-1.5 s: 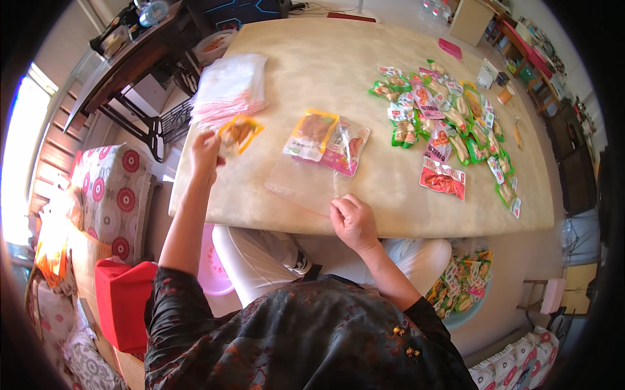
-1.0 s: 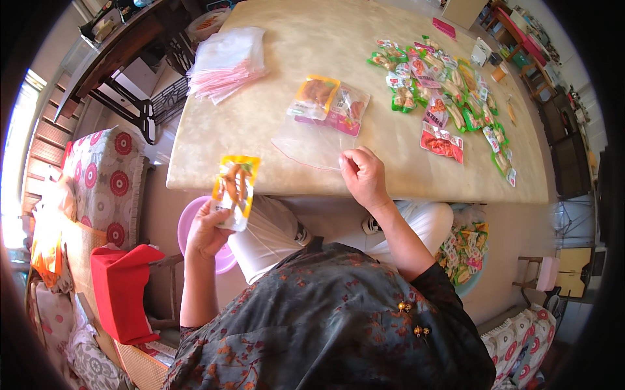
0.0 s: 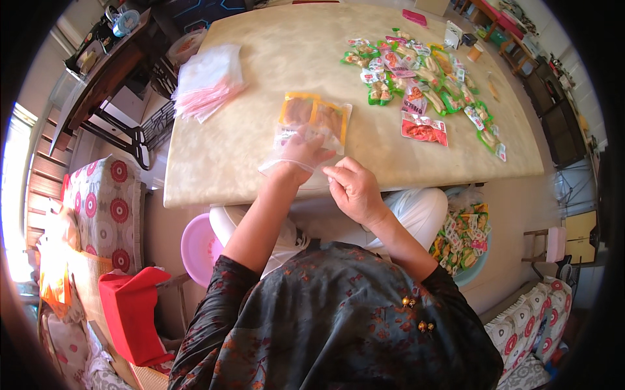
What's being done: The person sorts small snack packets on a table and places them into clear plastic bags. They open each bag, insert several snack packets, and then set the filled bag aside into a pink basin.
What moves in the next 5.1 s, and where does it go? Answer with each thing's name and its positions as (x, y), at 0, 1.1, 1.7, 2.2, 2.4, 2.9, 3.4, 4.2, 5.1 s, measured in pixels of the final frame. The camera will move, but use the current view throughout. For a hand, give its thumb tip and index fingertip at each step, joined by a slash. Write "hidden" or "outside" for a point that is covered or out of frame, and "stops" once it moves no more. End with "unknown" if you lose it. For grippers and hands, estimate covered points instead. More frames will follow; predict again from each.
yellow snack packet: (296, 117) (293, 128) (293, 128) (293, 128) (293, 128) (297, 141) (293, 131) (296, 141) (295, 140)
clear zip bag with yellow and pink snacks: (311, 132) (313, 146) (313, 146) (314, 146) (315, 149) (322, 145) (312, 151) (321, 145) (315, 147)
left hand: (320, 139)/(313, 120) (410, 386)/(424, 359) (319, 371)/(329, 361) (273, 179)/(277, 172) (280, 185)/(278, 185) (293, 145)/(294, 149) (297, 135)/(297, 140) (289, 139)/(290, 145) (292, 145)/(292, 150)
right hand: (335, 177)/(328, 170) (356, 191)/(351, 184) (351, 193)/(343, 174) (353, 185)/(351, 180) (361, 183)/(362, 180) (366, 145)/(370, 145) (314, 143)/(319, 136) (365, 136)/(368, 138) (332, 144)/(336, 143)

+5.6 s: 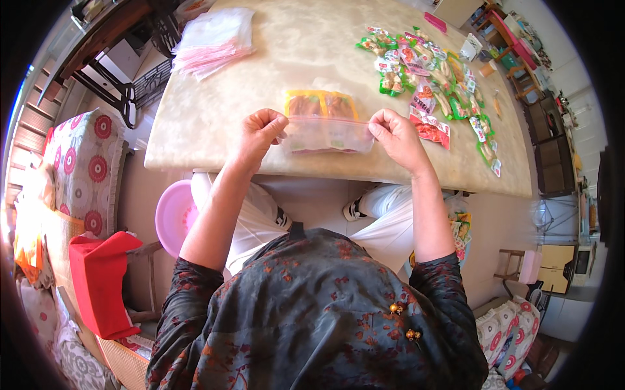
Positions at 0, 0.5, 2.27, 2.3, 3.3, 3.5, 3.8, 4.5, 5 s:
clear zip bag with yellow and pink snacks: (326, 123) (328, 115) (220, 242) (220, 241) hidden hidden hidden hidden hidden
red snack packet: (431, 129) (431, 129) (431, 129) (431, 129) (431, 129) (431, 129) (420, 127) (468, 150) (468, 150)
left hand: (284, 118)/(282, 121) (331, 147)/(342, 130) (220, 245)/(222, 244) (220, 245)/(223, 244) (190, 130)/(180, 118) (276, 123)/(273, 107) (297, 126)/(296, 111) (299, 126)/(299, 109) (302, 124)/(301, 108)
right hand: (371, 125)/(371, 127) (362, 117)/(362, 116) (359, 141)/(358, 129) (360, 143)/(358, 131) (326, 149)/(331, 142) (349, 145)/(355, 135) (418, 136)/(431, 117) (430, 128)/(446, 120) (417, 105)/(442, 103)

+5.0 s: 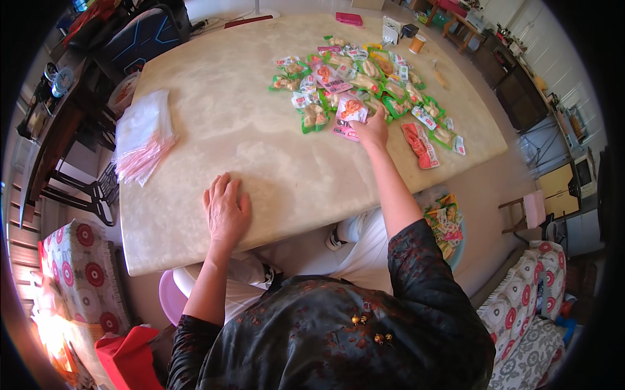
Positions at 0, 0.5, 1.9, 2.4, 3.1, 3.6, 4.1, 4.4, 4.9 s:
pink snack packet: (350, 116) (321, 135) (240, 173) (240, 173) stops
pink snack packet: (330, 78) (330, 78) (328, 80) (287, 161) (276, 168) stops
green snack packet: (311, 113) (311, 113) (311, 113) (311, 113) (307, 110) (259, 110) (242, 136) (214, 122) hidden
left hand: (242, 196)/(236, 181) (243, 196)/(237, 181) (265, 202)/(253, 173) (266, 199)/(253, 172) (274, 204)/(257, 173) (249, 181)/(229, 154) (228, 134)/(231, 132) (201, 124)/(205, 122) (264, 74)/(278, 62)
right hand: (351, 120)/(378, 106) (330, 142)/(331, 138) (342, 83)/(350, 79) (309, 164)/(309, 160) (304, 132)/(313, 119) (282, 124)/(274, 112) (264, 132)/(252, 115) (277, 106)/(279, 99) (282, 103)/(282, 101)

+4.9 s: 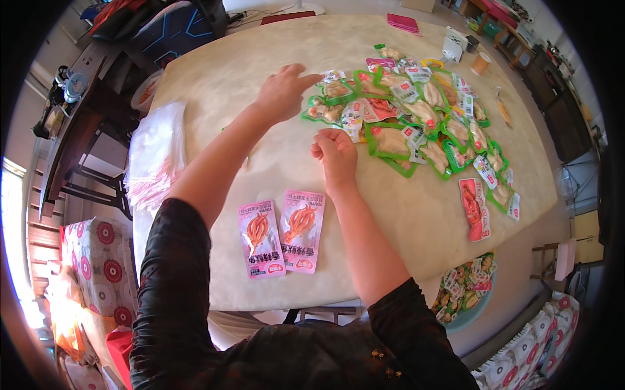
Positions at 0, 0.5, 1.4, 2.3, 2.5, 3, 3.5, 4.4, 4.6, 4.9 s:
pink snack packet: (261, 238) (261, 238) (261, 238) (261, 238) (263, 237) (256, 212) (265, 209) (209, 177) stops
pink snack packet: (301, 230) (301, 230) (301, 230) (301, 230) (301, 230) (301, 230) (305, 232) (242, 164) stops
green snack packet: (335, 88) (337, 83) (248, 105) stops
left hand: (299, 93)/(316, 78) (329, 83)/(337, 68) (257, 119)/(240, 110) (279, 173)/(271, 128) (281, 258)/(264, 208) (244, 217)/(265, 193) (293, 257)/(311, 223) (163, 161)/(166, 140) (144, 178)/(152, 164) (145, 167)/(146, 164)

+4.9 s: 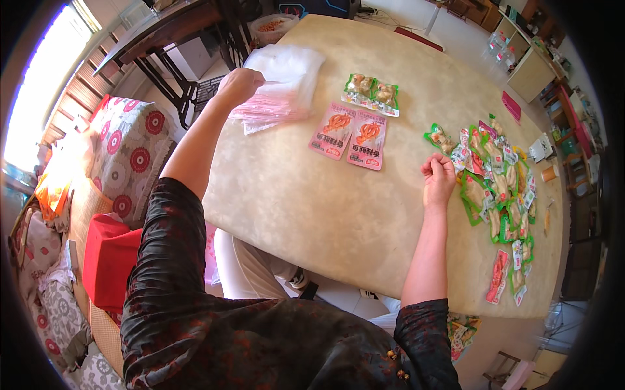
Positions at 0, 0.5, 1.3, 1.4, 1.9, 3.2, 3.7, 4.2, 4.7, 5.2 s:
pink snack packet: (334, 131) (334, 131) (334, 131) (334, 131) (334, 131) (334, 131) (323, 123) (284, 240) (319, 293) (347, 249)
clear zip bag: (283, 76) (336, 125) (378, 240) (386, 254) (413, 213) (373, 223) (372, 224) (367, 224) (368, 232) (370, 240)
left hand: (260, 84)/(260, 83) (342, 146)/(339, 145) (380, 215)/(381, 204) (385, 221)/(391, 212) (344, 209)/(355, 207) (346, 150)/(328, 126) (331, 133)/(315, 119) (268, 238)/(272, 233) (303, 278)/(308, 279) (317, 268)/(311, 244)
right hand: (433, 158)/(434, 155) (395, 169)/(393, 169) (407, 222)/(403, 224) (405, 226)/(405, 225) (455, 242)/(457, 239) (393, 257)/(393, 257) (387, 258)/(392, 259) (386, 256)/(388, 261) (379, 269)/(382, 275) (374, 272)/(377, 275)

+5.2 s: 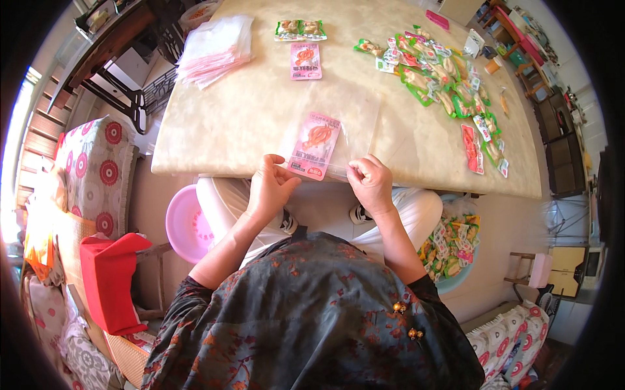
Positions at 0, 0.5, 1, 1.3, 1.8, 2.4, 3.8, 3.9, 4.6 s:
pink snack packet: (315, 145) (323, 129) (321, 112) (320, 111) (332, 105) (334, 94) stops
pink snack packet: (306, 60) (306, 60) (306, 60) (306, 60) (306, 60) (306, 60) (276, 182) (287, 191) (364, 128)
clear zip bag: (334, 136) (341, 130) (343, 127) (342, 128) (350, 128) (355, 121) (345, 123) (344, 123) (349, 118)
left hand: (297, 181)/(283, 162) (308, 163)/(316, 140) (323, 141)/(334, 128) (308, 144)/(326, 133) (315, 134)/(330, 124) (324, 130)/(330, 121) (250, 189)/(256, 177) (257, 190)/(262, 179) (344, 149)/(351, 149)
right hand: (350, 166)/(354, 167) (351, 169)/(353, 169) (351, 168)/(353, 168) (352, 168)/(353, 169) (353, 168)/(355, 169) (356, 165)/(359, 167) (358, 156)/(360, 157) (357, 156)/(359, 157) (361, 168)/(358, 156)

